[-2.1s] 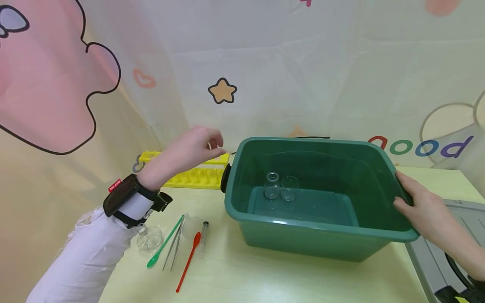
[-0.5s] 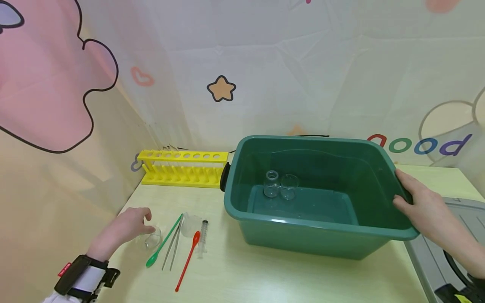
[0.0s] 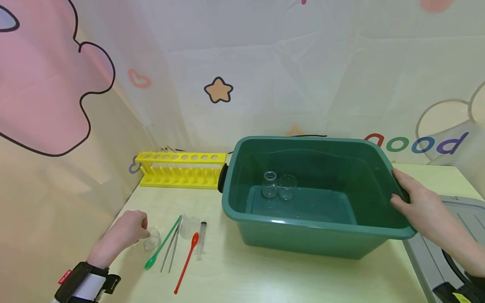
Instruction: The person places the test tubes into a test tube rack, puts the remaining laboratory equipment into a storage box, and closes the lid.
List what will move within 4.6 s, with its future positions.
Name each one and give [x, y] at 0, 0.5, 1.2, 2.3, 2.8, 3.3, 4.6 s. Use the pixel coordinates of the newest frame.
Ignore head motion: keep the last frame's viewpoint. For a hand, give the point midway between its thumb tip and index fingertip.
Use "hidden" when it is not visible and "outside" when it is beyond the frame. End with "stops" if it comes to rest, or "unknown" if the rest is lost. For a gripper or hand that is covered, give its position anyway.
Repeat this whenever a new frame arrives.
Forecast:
glass alcohol lamp: [151, 240] [147, 228] [174, 175] [284, 162] [304, 174] [310, 184] [309, 195]
left hand: [155, 226] [155, 213] [185, 165] [291, 153] [311, 163] [319, 174] [318, 176]

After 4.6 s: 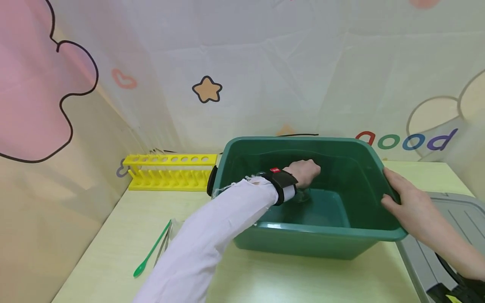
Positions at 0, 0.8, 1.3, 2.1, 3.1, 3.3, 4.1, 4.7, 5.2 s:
clear plastic funnel: [179, 232] [179, 232] [179, 232] [179, 232] [180, 230] [180, 230] [165, 206] [182, 166] [260, 154]
left hand: [310, 176] [316, 160] [281, 158] [194, 187] [186, 219] [187, 217] [181, 193] [201, 151] [261, 138]

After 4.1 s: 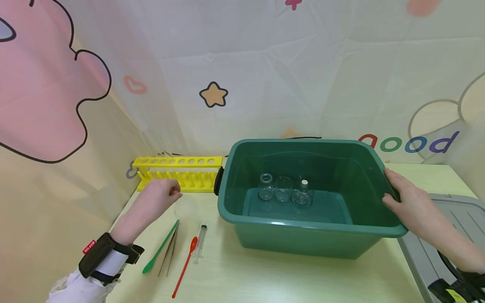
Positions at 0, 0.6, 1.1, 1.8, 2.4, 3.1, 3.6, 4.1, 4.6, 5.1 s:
clear plastic funnel: [174, 205] [192, 165] [266, 153] [319, 177] [330, 187] [328, 194] [326, 198] stops
left hand: [189, 192] [209, 152] [266, 139] [320, 159] [335, 169] [336, 172] [334, 176] [333, 178] [335, 169] [323, 151]

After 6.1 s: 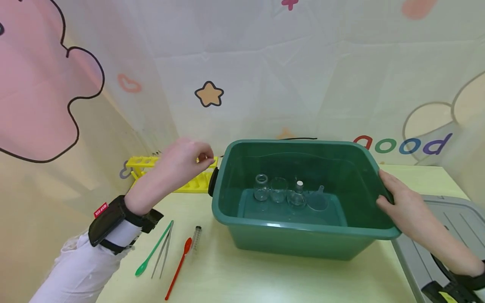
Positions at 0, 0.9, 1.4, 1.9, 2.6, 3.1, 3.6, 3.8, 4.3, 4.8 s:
metal tweezers: [164, 252] [164, 252] [162, 254] [165, 248] [178, 238] [170, 217] [176, 166] [197, 155] [249, 147] [286, 169]
left hand: [218, 163] [175, 224] [175, 237] [175, 236] [182, 238] [174, 219] [180, 173] [197, 163] [242, 155] [280, 167]

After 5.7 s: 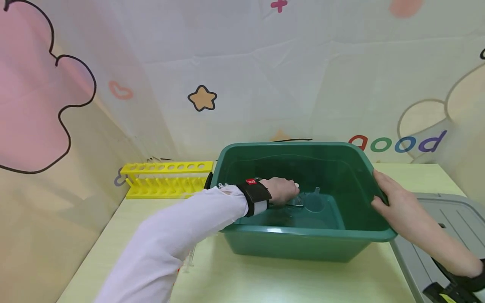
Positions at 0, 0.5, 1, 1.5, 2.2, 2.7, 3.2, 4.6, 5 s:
metal tweezers: [293, 205] [286, 208] [283, 211] [267, 217] stops
green plastic spoon: hidden hidden hidden hidden hidden [138, 270] [138, 270] [149, 258] [154, 247]
left hand: [289, 195] [288, 199] [286, 205] [288, 202] [291, 184] [269, 167] [212, 180] [164, 241] [163, 241]

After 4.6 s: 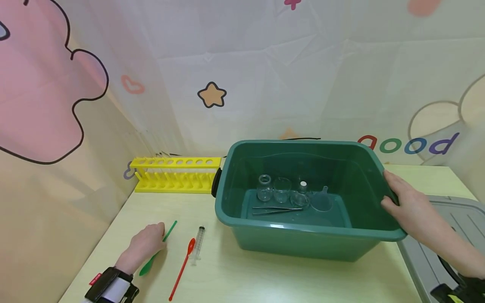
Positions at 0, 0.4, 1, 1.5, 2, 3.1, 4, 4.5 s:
green plastic spoon: [158, 250] [163, 240] [163, 226] [173, 191] [206, 168] [305, 180] [294, 206] hidden
left hand: [171, 235] [171, 235] [168, 225] [176, 191] [208, 169] [291, 177] [287, 199] [286, 204]

